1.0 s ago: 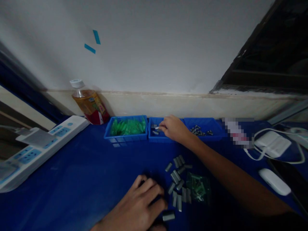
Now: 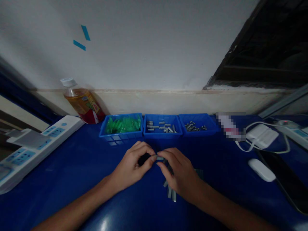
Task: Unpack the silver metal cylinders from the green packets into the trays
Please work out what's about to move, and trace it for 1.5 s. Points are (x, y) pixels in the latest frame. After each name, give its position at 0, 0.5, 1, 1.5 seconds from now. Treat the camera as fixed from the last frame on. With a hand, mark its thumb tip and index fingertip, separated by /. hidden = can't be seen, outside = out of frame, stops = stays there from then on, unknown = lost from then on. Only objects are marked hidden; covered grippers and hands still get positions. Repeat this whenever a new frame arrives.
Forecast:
silver metal cylinder: (160, 158) (161, 165) (164, 162) (161, 160)
left hand: (155, 156)/(155, 159) (160, 169)/(164, 164) (159, 162)/(162, 162) (158, 163)/(161, 161)
right hand: (161, 165)/(157, 160) (168, 162)/(165, 172) (167, 163)/(164, 163) (165, 166)/(163, 158)

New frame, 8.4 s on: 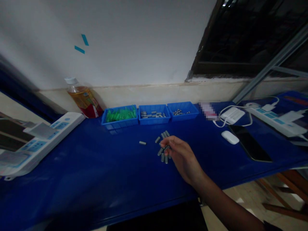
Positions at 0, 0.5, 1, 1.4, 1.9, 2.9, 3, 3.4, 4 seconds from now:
right hand: (169, 141)/(164, 145) (141, 153)/(139, 144) (139, 139)/(143, 138) (142, 136)/(147, 139) (144, 144)/(142, 144) (238, 134)/(245, 131) (233, 132)/(244, 125) (229, 133)/(241, 125) (228, 131)/(242, 126)

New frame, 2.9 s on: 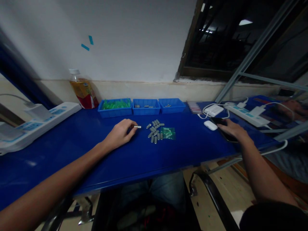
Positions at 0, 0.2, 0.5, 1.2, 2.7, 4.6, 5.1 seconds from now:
right hand: (216, 124)/(222, 122) (212, 123)/(221, 118) (209, 124)/(219, 118) (208, 122)/(220, 117) (214, 126)/(223, 115) (140, 105)/(140, 106) (146, 122)/(141, 121)

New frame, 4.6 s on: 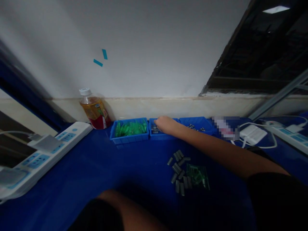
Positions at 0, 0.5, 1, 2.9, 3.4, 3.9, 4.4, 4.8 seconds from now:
silver metal cylinder: hidden hidden hidden hidden hidden (186, 145) (163, 149) (167, 132)
right hand: (158, 125)/(157, 126) (171, 162)/(163, 158) (170, 156)/(168, 152) (163, 128)/(162, 129) (181, 152)/(179, 149) (185, 141)/(180, 144) (165, 151)/(163, 147) (170, 135)/(170, 135)

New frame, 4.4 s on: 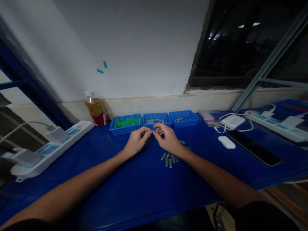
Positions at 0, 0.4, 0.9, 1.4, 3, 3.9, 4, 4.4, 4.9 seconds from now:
silver metal cylinder: (153, 132) (157, 121) hidden hidden hidden hidden hidden hidden hidden
silver metal cylinder: hidden hidden (162, 145) (159, 138) hidden hidden hidden hidden hidden
left hand: (152, 132)/(151, 134) (155, 131)/(157, 133) (163, 146)/(164, 145) (158, 135)/(156, 135) (163, 146)/(164, 146) (156, 133)/(156, 131) (157, 134)/(158, 134) (157, 134)/(158, 136) (158, 134)/(157, 138)
right hand: (154, 132)/(153, 130) (159, 122)/(160, 123) (157, 119)/(158, 118) (160, 141)/(160, 139) (162, 118)/(161, 118) (160, 138)/(158, 137) (160, 138)/(160, 138) (160, 139)/(160, 135) (160, 115)/(161, 118)

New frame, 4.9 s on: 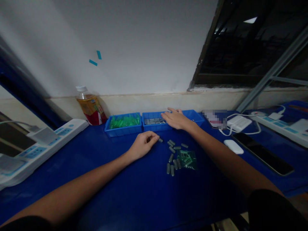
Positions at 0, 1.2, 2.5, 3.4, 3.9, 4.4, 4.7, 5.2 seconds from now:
left hand: (159, 138)/(158, 141) (155, 131)/(154, 139) (160, 144)/(159, 142) (161, 145)/(161, 147) (161, 145)/(161, 147) (161, 146)/(162, 145) (160, 147)/(161, 147) (161, 145)/(161, 145)
right hand: (162, 115)/(162, 118) (160, 136)/(155, 137) (165, 155)/(162, 147) (166, 149)/(166, 150) (166, 149)/(165, 146) (168, 145)/(166, 149) (166, 148)/(165, 148) (166, 145)/(163, 144)

